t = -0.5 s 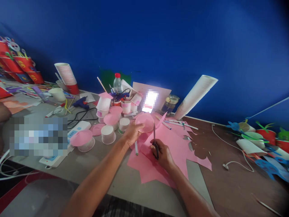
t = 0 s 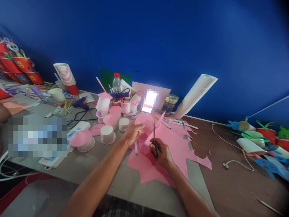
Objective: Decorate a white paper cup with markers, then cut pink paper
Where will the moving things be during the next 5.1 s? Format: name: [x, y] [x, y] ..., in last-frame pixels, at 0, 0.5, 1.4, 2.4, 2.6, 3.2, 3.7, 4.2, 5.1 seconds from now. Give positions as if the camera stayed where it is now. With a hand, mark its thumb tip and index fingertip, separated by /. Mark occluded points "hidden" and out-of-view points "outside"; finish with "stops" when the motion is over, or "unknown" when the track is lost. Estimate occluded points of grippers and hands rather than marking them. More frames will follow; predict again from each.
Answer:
left hand: [148, 125]/[149, 119] [148, 125]/[148, 118] [148, 125]/[147, 121] [146, 126]/[146, 120] [147, 126]/[147, 119] [146, 127]/[146, 122] [145, 127]/[145, 123] [145, 127]/[147, 119] [148, 129]/[149, 122]

